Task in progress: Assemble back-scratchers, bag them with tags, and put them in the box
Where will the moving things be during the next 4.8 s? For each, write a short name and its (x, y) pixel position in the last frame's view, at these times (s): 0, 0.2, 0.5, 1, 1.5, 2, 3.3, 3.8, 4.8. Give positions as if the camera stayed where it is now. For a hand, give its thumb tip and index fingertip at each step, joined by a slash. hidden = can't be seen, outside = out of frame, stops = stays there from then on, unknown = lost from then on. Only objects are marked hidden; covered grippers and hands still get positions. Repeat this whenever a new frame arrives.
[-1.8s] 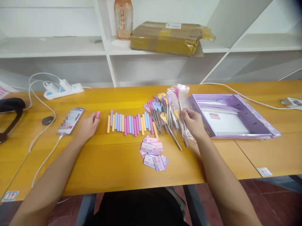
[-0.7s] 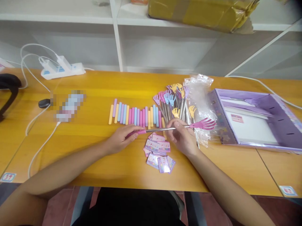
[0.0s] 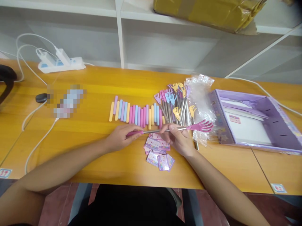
pink handle grip: (134, 133) (135, 134) (135, 135) (136, 132) (134, 133) (134, 136) (132, 89) (59, 57) (131, 90)
telescopic metal rod with pink claw: (178, 129) (177, 130) (175, 132) (173, 124) (167, 128) (160, 134) (156, 91) (166, 67) (152, 90)
left hand: (140, 135)/(143, 132) (141, 136)/(144, 133) (141, 136)/(146, 132) (139, 134)/(144, 129) (140, 135)/(142, 132) (142, 137)/(142, 134) (137, 90)/(132, 92) (66, 58)/(71, 63) (139, 91)/(132, 93)
right hand: (169, 125)/(161, 134) (166, 127)/(158, 135) (161, 129)/(152, 137) (192, 114)/(175, 121) (179, 121)/(164, 128) (165, 129)/(151, 133) (167, 93)/(161, 96) (240, 79)/(235, 80) (163, 90)/(159, 93)

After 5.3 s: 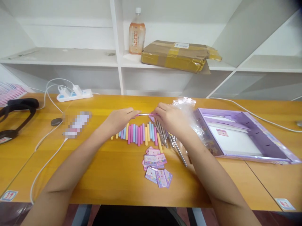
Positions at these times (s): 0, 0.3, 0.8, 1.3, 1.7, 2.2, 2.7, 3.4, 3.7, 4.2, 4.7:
pink handle grip: (134, 115) (112, 100) (88, 95) (87, 90) (101, 96) (133, 117) (127, 116) (78, 97) (77, 97) (82, 97) (122, 111)
telescopic metal rod with pink claw: (147, 114) (154, 101) (166, 95) (165, 90) (162, 94) (147, 116) (145, 116) (161, 96) (162, 96) (165, 95) (159, 106)
left hand: (132, 116)/(139, 114) (108, 103)/(117, 102) (90, 94)/(94, 95) (88, 90)/(91, 90) (104, 97)/(108, 98) (133, 117)/(133, 118) (126, 118)/(124, 119) (79, 99)/(74, 105) (75, 97)/(69, 105) (82, 97)/(78, 105) (117, 109)/(112, 116)
right hand: (154, 114)/(154, 117) (186, 101)/(183, 105) (229, 95)/(230, 94) (238, 93)/(231, 91) (212, 93)/(206, 94) (155, 117)/(153, 119) (154, 117)/(150, 118) (231, 99)/(226, 101) (235, 99)/(230, 99) (236, 99)/(231, 98) (186, 105)/(184, 106)

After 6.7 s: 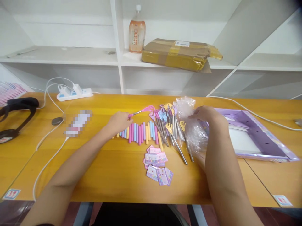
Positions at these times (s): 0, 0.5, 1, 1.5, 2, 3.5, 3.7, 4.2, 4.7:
pink handle grip: (129, 116) (129, 116) (129, 116) (140, 133) (138, 145) (164, 161) (163, 161) (162, 164) (162, 164)
telescopic metal rod with pink claw: (144, 110) (144, 111) (143, 111) (146, 116) (147, 130) (144, 144) (144, 144) (142, 146) (143, 147)
clear plastic bag: (190, 126) (190, 123) (190, 120) (181, 125) (144, 131) (123, 129) (123, 129) (123, 131) (126, 132)
left hand: (129, 119)/(128, 124) (129, 118)/(127, 123) (129, 118)/(128, 122) (144, 133)/(143, 132) (147, 152)/(145, 154) (126, 129)/(126, 131) (128, 131)/(128, 131) (128, 134)/(128, 131) (133, 140)/(135, 138)

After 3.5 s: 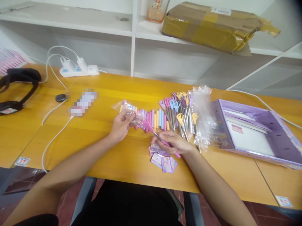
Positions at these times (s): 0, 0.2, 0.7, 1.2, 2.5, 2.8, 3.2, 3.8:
pink handle grip: (173, 151) (173, 151) (171, 153) (170, 153) (144, 130) (144, 130) (141, 126) (145, 127)
telescopic metal rod with pink claw: (153, 131) (153, 131) (151, 133) (151, 133) (128, 111) (140, 105) stops
clear plastic bag: (131, 113) (131, 113) (131, 115) (134, 117) (126, 109) (140, 112) (139, 115) (140, 110)
left hand: (135, 113)/(134, 115) (137, 116)/(136, 116) (137, 118)/(136, 116) (142, 125)/(143, 124) (142, 121)/(143, 125) (151, 136)/(148, 136) (146, 127)/(142, 128) (150, 138)/(148, 130)
right hand: (159, 136)/(153, 144) (159, 136)/(152, 145) (157, 138)/(149, 145) (156, 137)/(147, 141) (149, 137)/(151, 130) (145, 141)/(149, 129) (150, 142)/(147, 141) (151, 136)/(152, 138)

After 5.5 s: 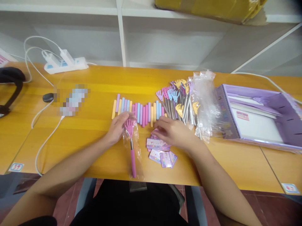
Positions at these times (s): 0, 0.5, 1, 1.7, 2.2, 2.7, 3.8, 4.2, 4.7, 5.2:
pink handle grip: (133, 163) (134, 171) (132, 182) (132, 183) (132, 184) (132, 190) (136, 193) stops
telescopic metal rod with pink claw: (130, 132) (133, 138) (135, 150) (135, 151) (138, 152) (141, 158) (142, 162) stops
clear plastic bag: (133, 152) (134, 160) (134, 163) (134, 164) (135, 165) (138, 170) (139, 172) stops
pink and purple paper tag: hidden (157, 135) (158, 135) (157, 136) (148, 133) (149, 131) (148, 131) (148, 136) (147, 139) (146, 138)
left hand: (130, 113)/(133, 116) (133, 116)/(134, 121) (134, 119)/(138, 131) (135, 120)/(139, 132) (143, 128)/(146, 133) (146, 138)/(151, 139) (146, 134)/(149, 139) (146, 139)/(147, 140) (147, 139)/(152, 135) (146, 133)/(151, 134)
right hand: (154, 132)/(157, 131) (156, 132)/(158, 132) (156, 133)/(157, 131) (159, 138)/(158, 132) (148, 142)/(147, 140) (148, 129)/(150, 128) (149, 131)/(148, 129) (147, 135)/(142, 130) (152, 133)/(145, 132) (150, 132)/(149, 131)

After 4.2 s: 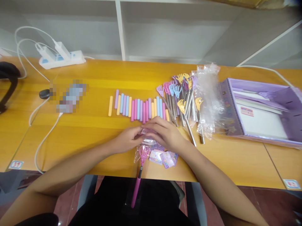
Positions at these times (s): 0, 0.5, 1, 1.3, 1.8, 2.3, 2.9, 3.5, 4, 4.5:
pink handle grip: (135, 192) (135, 192) (135, 192) (135, 191) (135, 191) (135, 191) (135, 192) (150, 172) hidden hidden
telescopic metal rod with pink claw: (143, 160) (141, 161) (141, 160) (142, 160) (141, 160) (141, 160) (141, 161) (140, 135) hidden hidden
clear plastic bag: (140, 171) (140, 171) (139, 171) (140, 170) (139, 170) (139, 171) (139, 172) (144, 152) hidden hidden
pink and purple paper tag: (148, 133) (148, 136) (147, 136) (146, 137) (146, 138) (145, 140) (145, 139) (130, 113) hidden hidden
left hand: (147, 137)/(148, 138) (147, 137)/(152, 132) (146, 130)/(151, 132) (146, 132)/(151, 133) (149, 135)/(148, 138) (146, 139)/(147, 140) (146, 147)/(139, 147) (141, 130)/(139, 121) (129, 110)/(133, 119) (122, 108)/(125, 116)
right hand: (148, 133)/(142, 127) (153, 131)/(145, 129) (150, 129)/(150, 128) (150, 130)/(149, 131) (148, 133)/(146, 134) (149, 140)/(147, 141) (145, 145)/(146, 140) (149, 158)/(144, 150) unknown

